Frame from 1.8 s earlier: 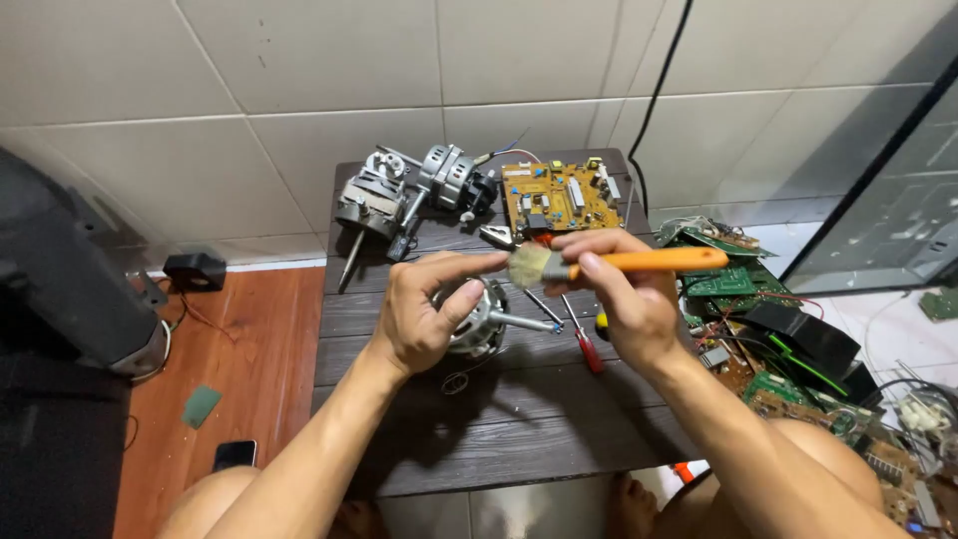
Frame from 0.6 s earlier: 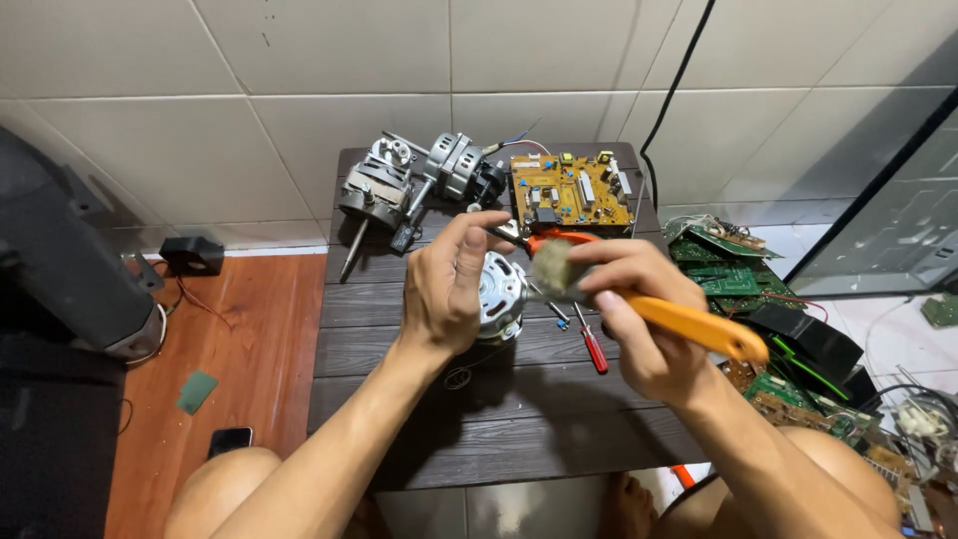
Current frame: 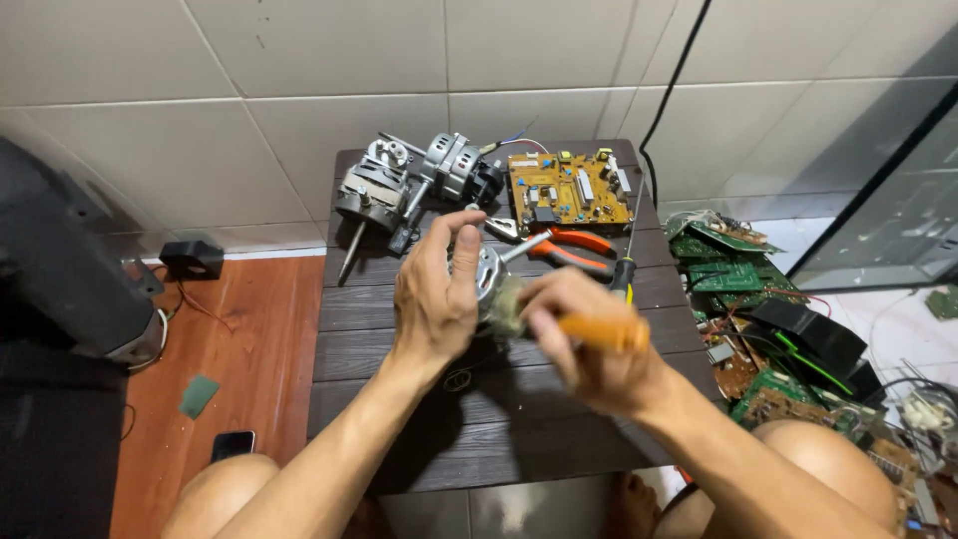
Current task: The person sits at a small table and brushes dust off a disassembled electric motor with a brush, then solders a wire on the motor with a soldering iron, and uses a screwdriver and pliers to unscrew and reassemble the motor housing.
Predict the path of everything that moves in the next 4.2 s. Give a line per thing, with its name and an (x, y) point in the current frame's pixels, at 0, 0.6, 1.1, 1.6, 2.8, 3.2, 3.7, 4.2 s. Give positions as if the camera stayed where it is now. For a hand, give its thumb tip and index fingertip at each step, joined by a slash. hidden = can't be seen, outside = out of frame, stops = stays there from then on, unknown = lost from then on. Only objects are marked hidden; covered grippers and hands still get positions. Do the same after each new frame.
silver electric motor: (479, 284) (479, 282) (478, 282) (481, 276) (479, 278) (475, 276) (478, 281) (498, 273)
orange-handled brush: (569, 322) (547, 366) (559, 389) (553, 390) (594, 302) (553, 379) (540, 409) (647, 286)
left hand: (466, 228)/(482, 216) (469, 239)/(477, 217) (483, 247)/(473, 219) (500, 260)/(489, 227) (493, 254)/(490, 221) (477, 250)/(475, 219) (490, 254)/(485, 221) (545, 301)/(488, 206)
right hand: (535, 311)/(528, 326) (509, 369)/(512, 367) (499, 384)/(506, 372) (503, 391)/(504, 383) (548, 287)/(539, 288) (505, 379)/(501, 370) (490, 406)/(486, 395) (602, 266)/(605, 260)

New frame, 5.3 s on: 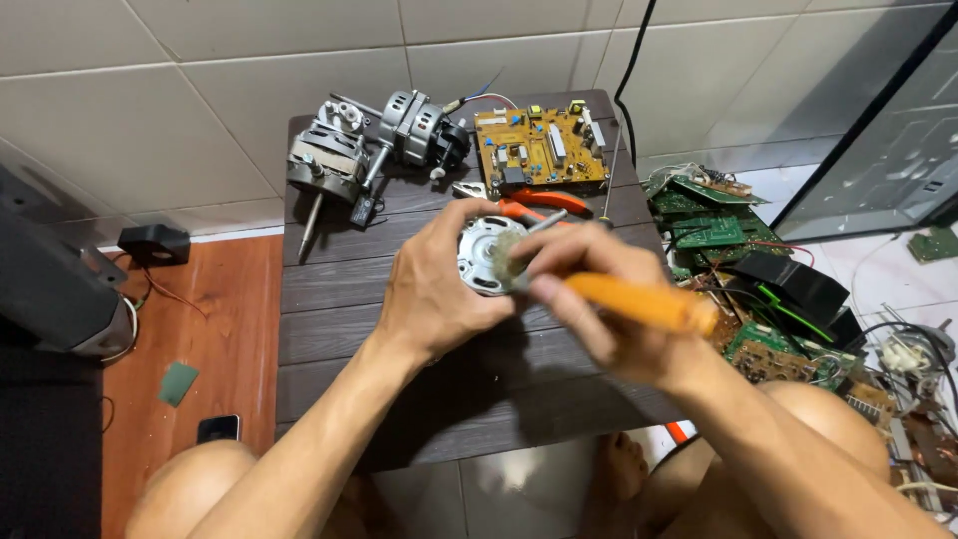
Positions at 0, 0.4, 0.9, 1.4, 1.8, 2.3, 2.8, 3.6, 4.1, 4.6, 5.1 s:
silver electric motor: (491, 255) (489, 260) (490, 264) (479, 271) (470, 254) (466, 253) (471, 253) (457, 255) (459, 263) (511, 305) (500, 299)
orange-handled brush: (599, 289) (628, 227) (602, 275) (560, 285) (587, 276) (552, 330) (597, 216) (634, 219) (680, 143) (623, 152) (563, 207)
left hand: (519, 302)/(496, 213) (516, 296)/(487, 214) (519, 307)/(483, 215) (522, 306)/(469, 177) (505, 298)/(482, 202) (503, 291)/(473, 207) (509, 289)/(472, 207) (494, 302)/(465, 214) (492, 315)/(455, 223) (513, 363)/(524, 257) (526, 342)/(495, 244)
right hand: (539, 281)/(531, 276) (564, 226)/(568, 214) (543, 266)/(546, 244) (514, 276)/(512, 268) (526, 263)/(521, 277) (486, 313)/(489, 316) (558, 200)/(555, 214) (573, 248)/(570, 206) (643, 159)/(628, 111) (599, 164)/(568, 151) (523, 249)/(505, 214)

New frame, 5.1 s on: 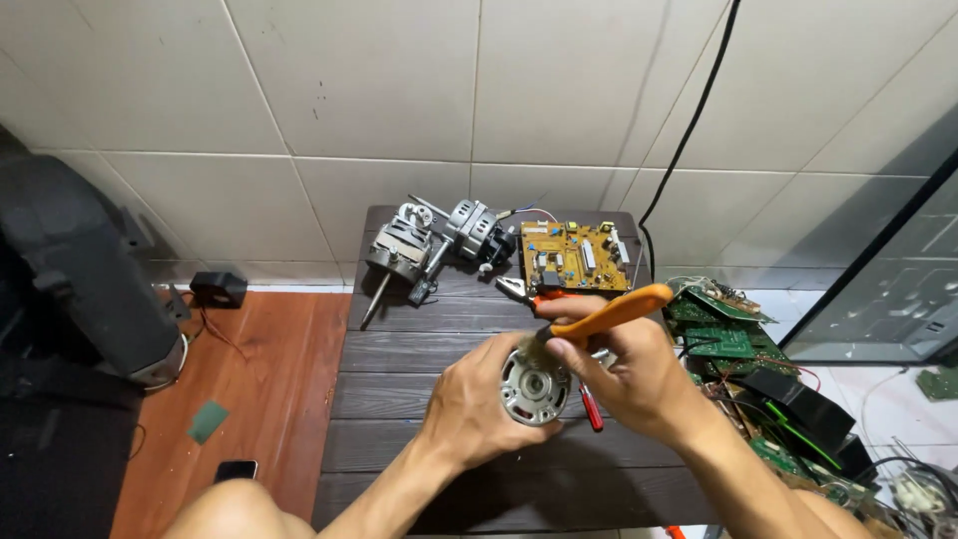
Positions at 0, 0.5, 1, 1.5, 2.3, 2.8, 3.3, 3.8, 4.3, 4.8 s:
silver electric motor: (533, 385) (498, 366) (398, 361) (406, 368) (506, 348) (513, 340) (501, 324) (501, 324) (503, 332) (522, 360)
orange-handled brush: (591, 322) (622, 326) (653, 318) (654, 322) (635, 300) (626, 327) (572, 362) (598, 343) (582, 348) (608, 314)
left hand: (552, 424)/(533, 340) (534, 400)/(498, 328) (406, 353)/(387, 338) (418, 363)/(400, 347) (532, 380)/(510, 305) (540, 371)/(518, 302) (529, 361)/(500, 291) (536, 353)/(490, 288) (534, 364)/(494, 294) (554, 388)/(519, 313)
right hand: (559, 350)/(546, 321) (578, 333)/(574, 346) (650, 340)/(645, 357) (649, 341)/(653, 366) (595, 298)/(581, 288) (573, 323)/(568, 301) (534, 361)/(516, 339) (555, 334)/(544, 314) (537, 356)/(527, 340) (557, 320)/(550, 299)

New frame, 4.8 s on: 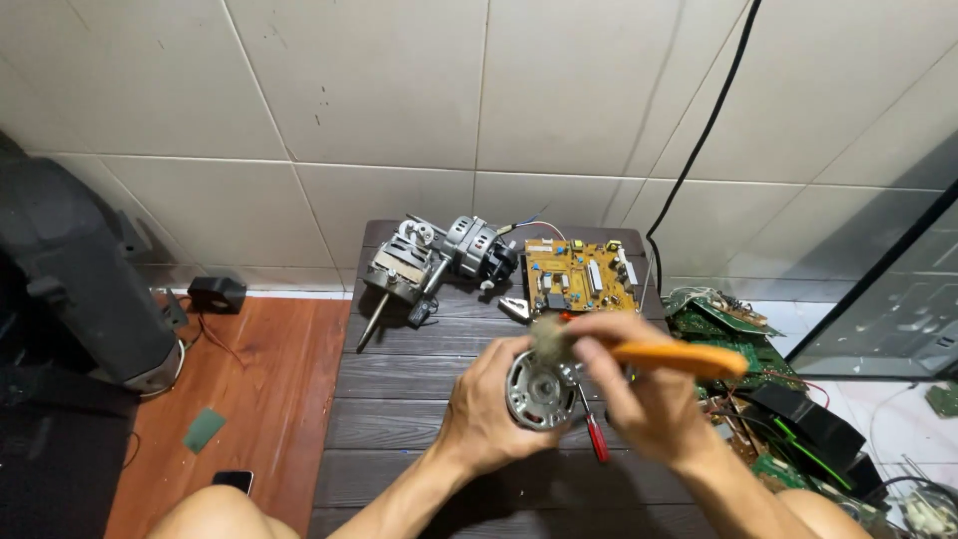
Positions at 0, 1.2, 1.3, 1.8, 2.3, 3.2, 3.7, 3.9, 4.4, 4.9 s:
silver electric motor: (539, 391) (526, 364) (518, 360) (523, 358) (530, 362) (537, 372) (536, 371) (527, 351) (520, 353) (515, 348)
orange-handled brush: (638, 352) (646, 352) (606, 377) (665, 329) (625, 312) (627, 321) (609, 342) (580, 424) (625, 403) (594, 413)
left hand: (572, 423)/(537, 339) (557, 399)/(525, 322) (550, 395)/(517, 317) (554, 394)/(518, 318) (558, 401)/(527, 322) (561, 413)/(536, 333) (560, 411)/(534, 332) (562, 418)/(531, 327) (545, 392)/(518, 315) (550, 395)/(512, 313)
right hand: (581, 355)/(575, 332) (598, 350)/(590, 329) (564, 379)/(561, 366) (610, 327)/(606, 306) (597, 315)/(587, 307) (590, 319)/(580, 301) (567, 334)/(565, 315) (539, 417)/(516, 389) (584, 390)/(573, 370) (550, 405)/(531, 386)

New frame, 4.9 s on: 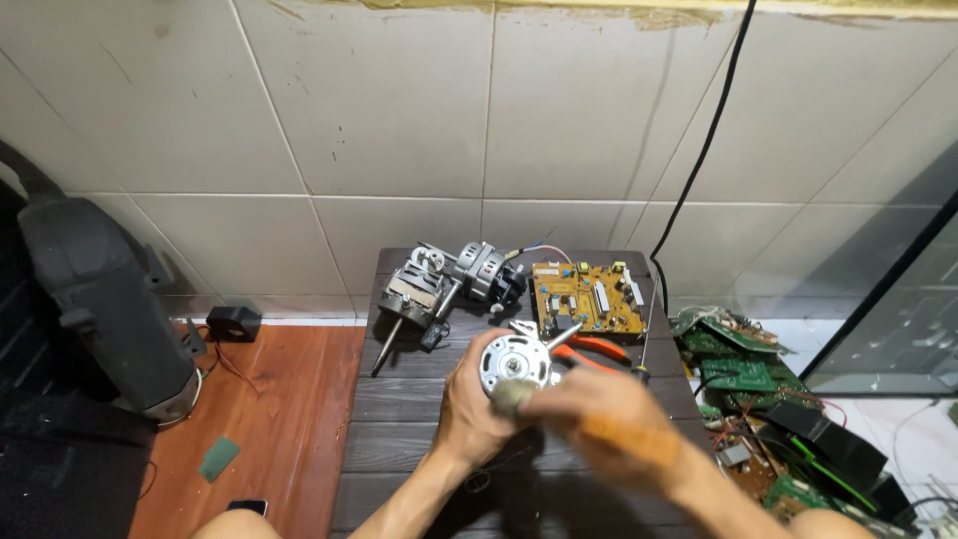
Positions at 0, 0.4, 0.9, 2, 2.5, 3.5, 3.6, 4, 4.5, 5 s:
silver electric motor: (515, 367) (511, 370) (499, 370) (466, 404) (489, 402) (491, 402) (492, 401) (494, 401) stops
orange-handled brush: hidden (629, 350) (704, 348) (561, 466) (591, 456) stops
small red screwdriver: (610, 442) (610, 442) (610, 442) (610, 442) (601, 437) (612, 430) (613, 431) (613, 425) (611, 421) (604, 407)
left hand: (550, 412)/(511, 333) (545, 406)/(506, 331) (537, 408)/(503, 336) (468, 451)/(470, 365) (484, 448)/(500, 361) (507, 458)/(491, 362) (510, 457)/(486, 366) (523, 447)/(493, 356) (523, 439)/(487, 356) (522, 434)/(484, 359)
right hand: (549, 420)/(530, 402) (582, 362)/(575, 338) (579, 385)/(568, 368) (557, 457)/(604, 449) (600, 438)/(630, 440) (600, 448)/(620, 440) (606, 449)/(625, 443) (596, 451)/(605, 447) (579, 441)/(596, 442) (577, 413)/(573, 389)

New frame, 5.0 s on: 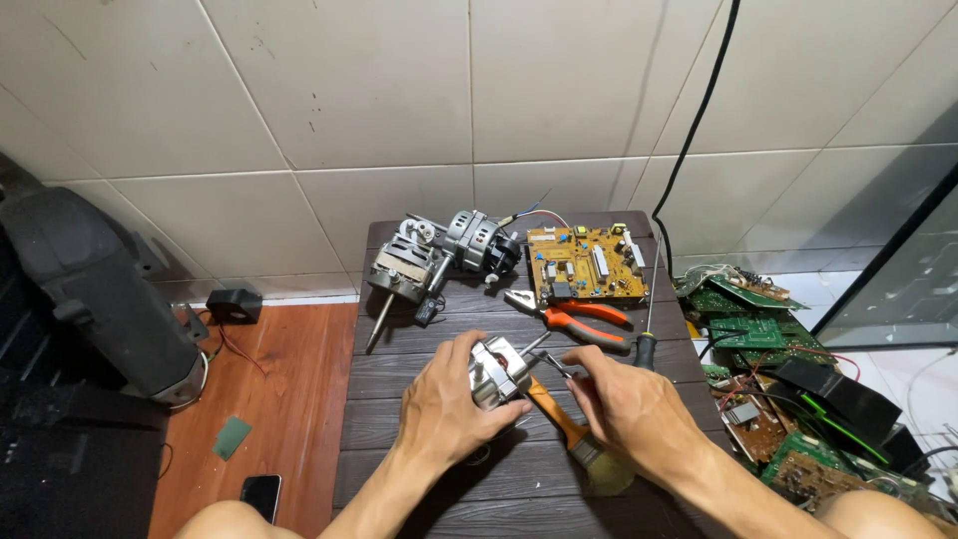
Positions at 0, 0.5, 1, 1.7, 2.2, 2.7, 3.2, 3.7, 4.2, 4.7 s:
small coil of solder wire: (476, 455) (476, 455) (476, 455) (476, 455) (476, 455) (476, 455) (481, 456) (479, 446) (486, 424) (477, 413)
small red screwdriver: (579, 389) (579, 385) (600, 389) (598, 390) (604, 398) stops
left hand: (522, 408)/(480, 334) (523, 406)/(476, 332) (508, 421)/(487, 325) (506, 436)/(482, 334) (489, 432)/(476, 331) (493, 468)/(460, 440) (474, 468)/(472, 445) (475, 464)/(487, 439) (494, 433)/(492, 432) (496, 411)/(498, 409)
right hand: (577, 385)/(571, 360) (576, 374)/(573, 368) (620, 393)/(625, 384) (581, 428)/(602, 414) (578, 469)/(607, 451) (589, 453)/(610, 431) (547, 428)/(558, 422) (573, 370)/(571, 348) (533, 415)/(529, 406) (559, 396)/(557, 389)

